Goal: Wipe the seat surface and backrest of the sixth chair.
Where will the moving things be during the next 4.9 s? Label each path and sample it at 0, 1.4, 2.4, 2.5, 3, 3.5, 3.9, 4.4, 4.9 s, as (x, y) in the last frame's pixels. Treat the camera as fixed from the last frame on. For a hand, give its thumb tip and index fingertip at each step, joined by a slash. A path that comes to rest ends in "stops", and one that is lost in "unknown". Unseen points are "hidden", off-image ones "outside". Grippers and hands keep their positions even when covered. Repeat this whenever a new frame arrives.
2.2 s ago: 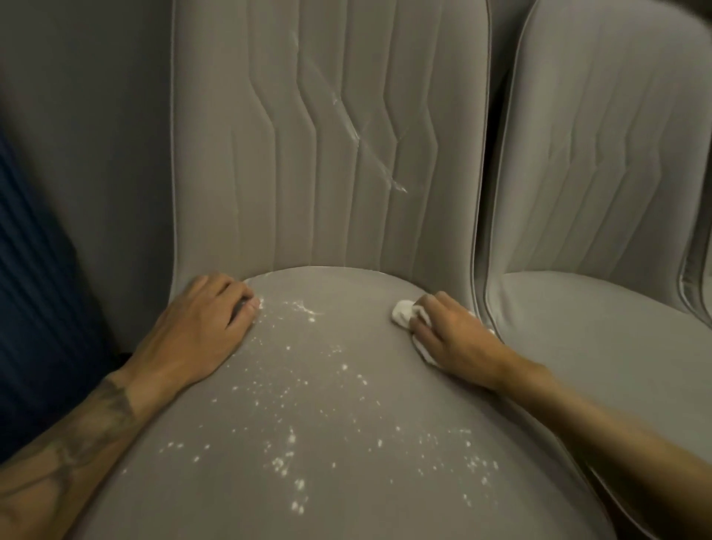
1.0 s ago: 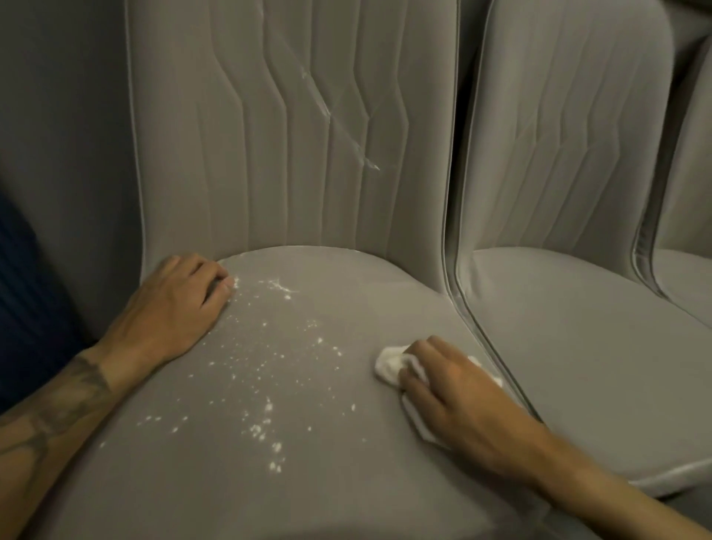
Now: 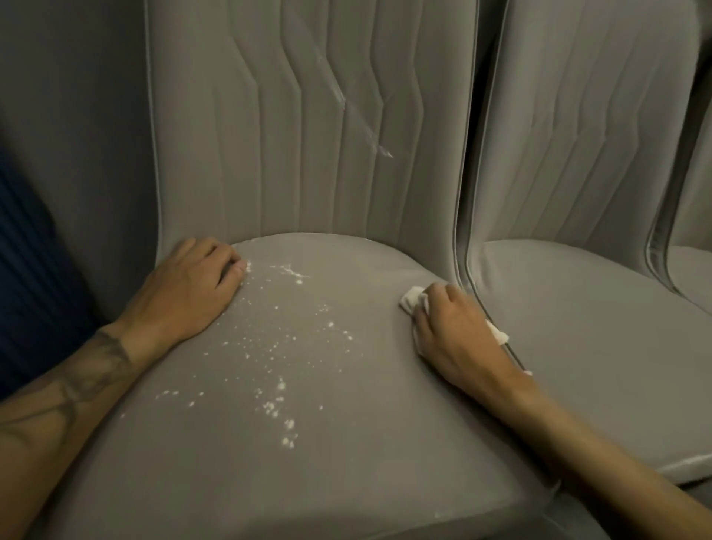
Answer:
white cleaning cloth: (419, 302) (357, 254) (284, 283) (298, 273) (277, 247) (247, 245) (234, 256) (216, 283) (223, 315)
left hand: (239, 264)/(235, 268) (238, 262)/(237, 265) (230, 256)/(234, 267) (229, 256)/(233, 268) (174, 278)/(174, 268) (171, 277)/(183, 266) (163, 279)/(183, 267) (163, 281)/(183, 268) (173, 277)/(186, 269)
right hand: (420, 300)/(427, 307) (340, 251)/(349, 255) (281, 283)/(292, 286) (296, 272)/(305, 275) (273, 245)/(285, 249) (240, 242)/(255, 246) (228, 253)/(243, 256) (208, 284)/(214, 281) (217, 318)/(226, 316)

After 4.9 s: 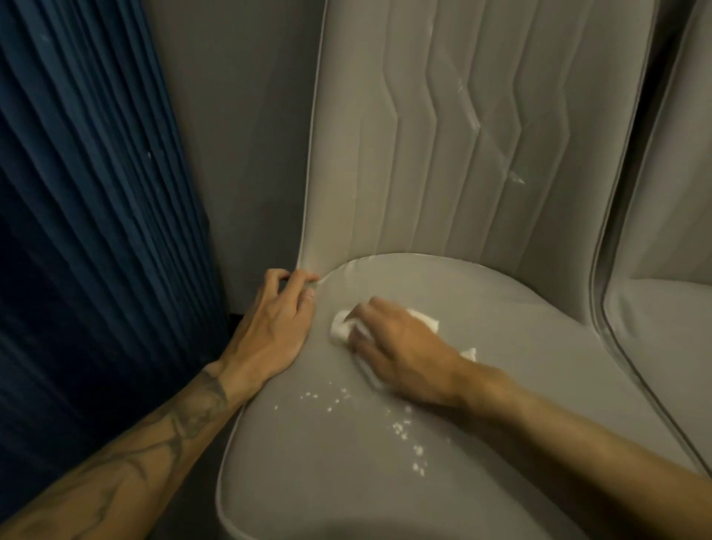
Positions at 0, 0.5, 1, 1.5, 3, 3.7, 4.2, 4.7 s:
white cleaning cloth: (354, 328) (370, 368) (391, 376) (428, 362) (579, 460) (440, 437) (411, 457) (309, 358)
left hand: (310, 287)/(318, 280) (322, 295)/(321, 283) (325, 296)/(321, 284) (323, 296)/(320, 283) (323, 294)/(319, 283) (326, 295)/(321, 284) (322, 291)/(320, 283) (303, 281)/(318, 282)
right hand: (351, 331)/(354, 329) (367, 373)/(374, 373) (390, 382)/(396, 380) (427, 362)/(434, 367) (572, 469)/(579, 477) (390, 456)/(399, 456) (389, 483)/(401, 482) (305, 363)/(321, 363)

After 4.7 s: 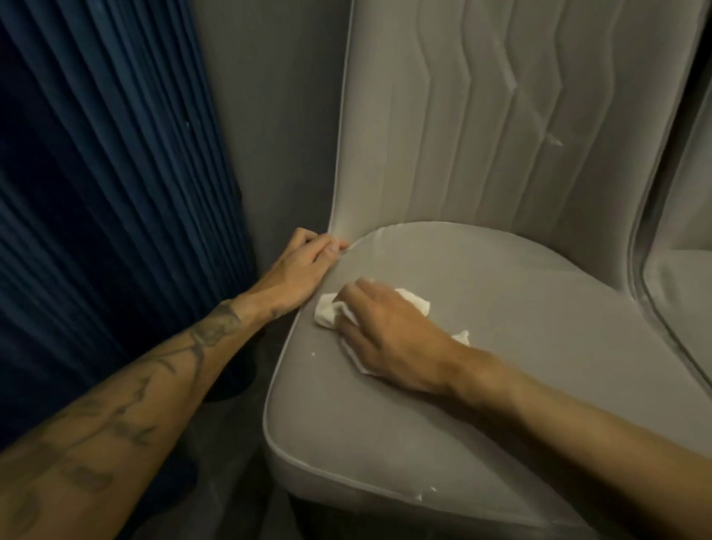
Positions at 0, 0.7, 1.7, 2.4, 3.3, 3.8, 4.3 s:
white cleaning cloth: (343, 312) (292, 330) (406, 431) (422, 452) (382, 389) (372, 412) (326, 405)
left hand: (335, 244)/(348, 246) (332, 254)/(344, 251) (342, 252)/(349, 256) (336, 257)/(345, 252) stops
right hand: (339, 315)/(353, 317) (281, 333)/(286, 333) (378, 464)/(381, 461) (391, 488)/(399, 484) (377, 388)/(394, 392) (331, 450)/(343, 450) (281, 446)/(296, 435)

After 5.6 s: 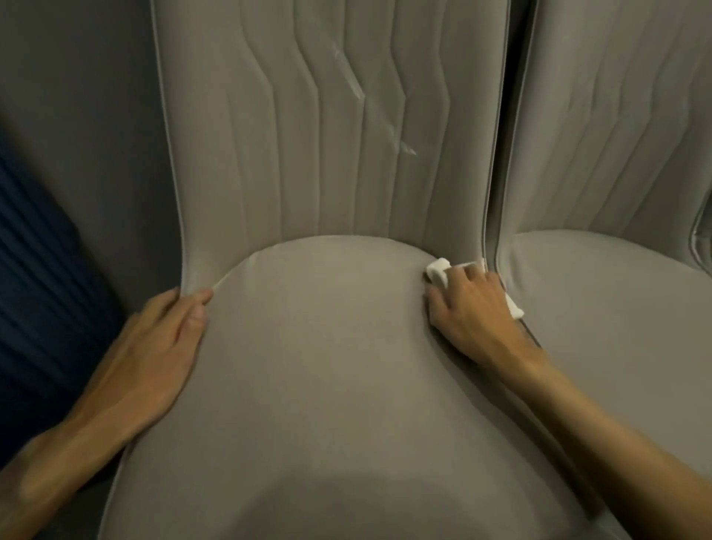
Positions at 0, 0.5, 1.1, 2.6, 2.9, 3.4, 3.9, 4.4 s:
white cleaning cloth: (451, 275) (428, 248) (403, 247) (278, 251) (272, 264) (245, 294) (238, 287) (268, 212)
left hand: (194, 305)/(205, 285) (207, 287)/(211, 294) (212, 297)/(214, 295) (199, 307)/(206, 293) (194, 300)/(200, 283) (169, 256)/(183, 262) (174, 249)/(180, 260) (209, 169)/(190, 116)
right hand: (437, 282)/(451, 290) (404, 244)/(399, 243) (371, 240)/(369, 243) (254, 273)/(244, 278) (243, 287)/(237, 286) (214, 311)/(206, 323) (196, 297)/(190, 294) (264, 225)/(256, 227)

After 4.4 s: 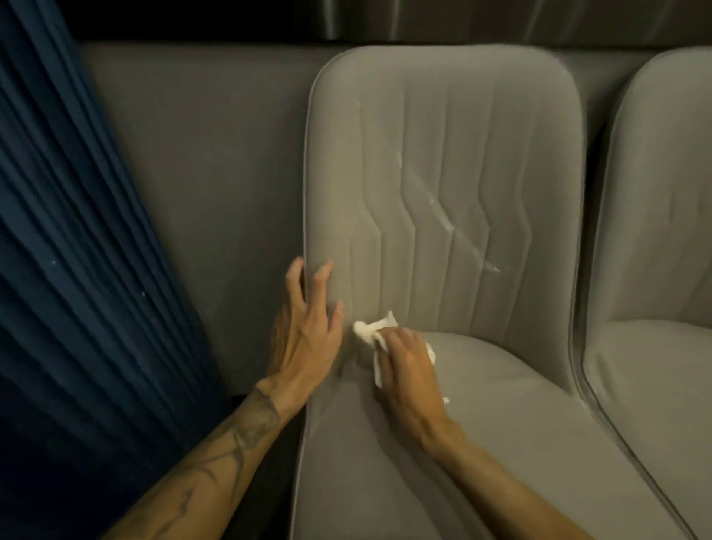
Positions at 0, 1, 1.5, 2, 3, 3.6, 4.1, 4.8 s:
white cleaning cloth: (383, 335) (549, 79) (546, 100) (543, 139) (521, 225) (494, 276) (496, 188) (504, 80)
left hand: (339, 305)/(327, 265) (349, 226)/(335, 186) stops
right hand: (381, 347)/(374, 349) (520, 79)/(529, 81) (514, 108)/(522, 102) (510, 154)/(523, 145) (490, 246)/(490, 233) (474, 305)/(463, 287) (459, 203)/(468, 198) (472, 73)/(481, 76)

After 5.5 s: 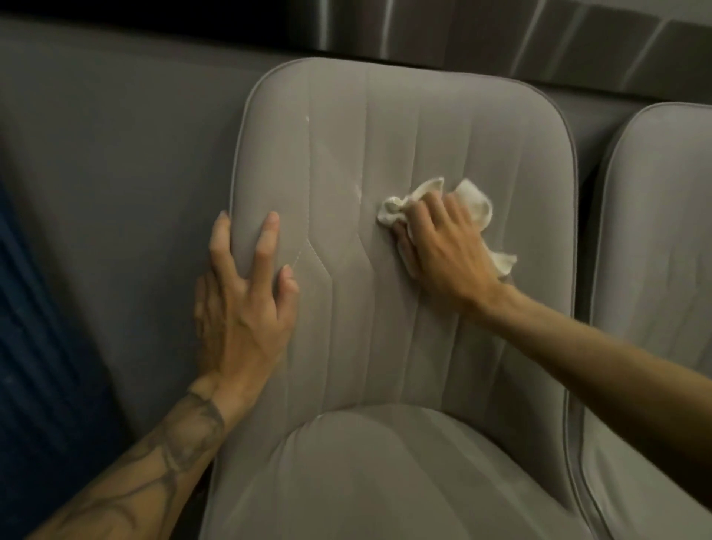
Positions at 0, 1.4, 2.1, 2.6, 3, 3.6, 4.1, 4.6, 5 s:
white cleaning cloth: (441, 208) (403, 328) (414, 270) (404, 218) (419, 139) (376, 220) (366, 345) (363, 338) (370, 309)
right hand: (400, 219)/(409, 214) (372, 349)/(372, 337) (374, 282)/(384, 278) (369, 217)/(379, 221) (382, 128)/(390, 132) (335, 225)/(347, 223) (338, 368)/(341, 359) (332, 363)/(338, 356) (339, 333)/(342, 325)

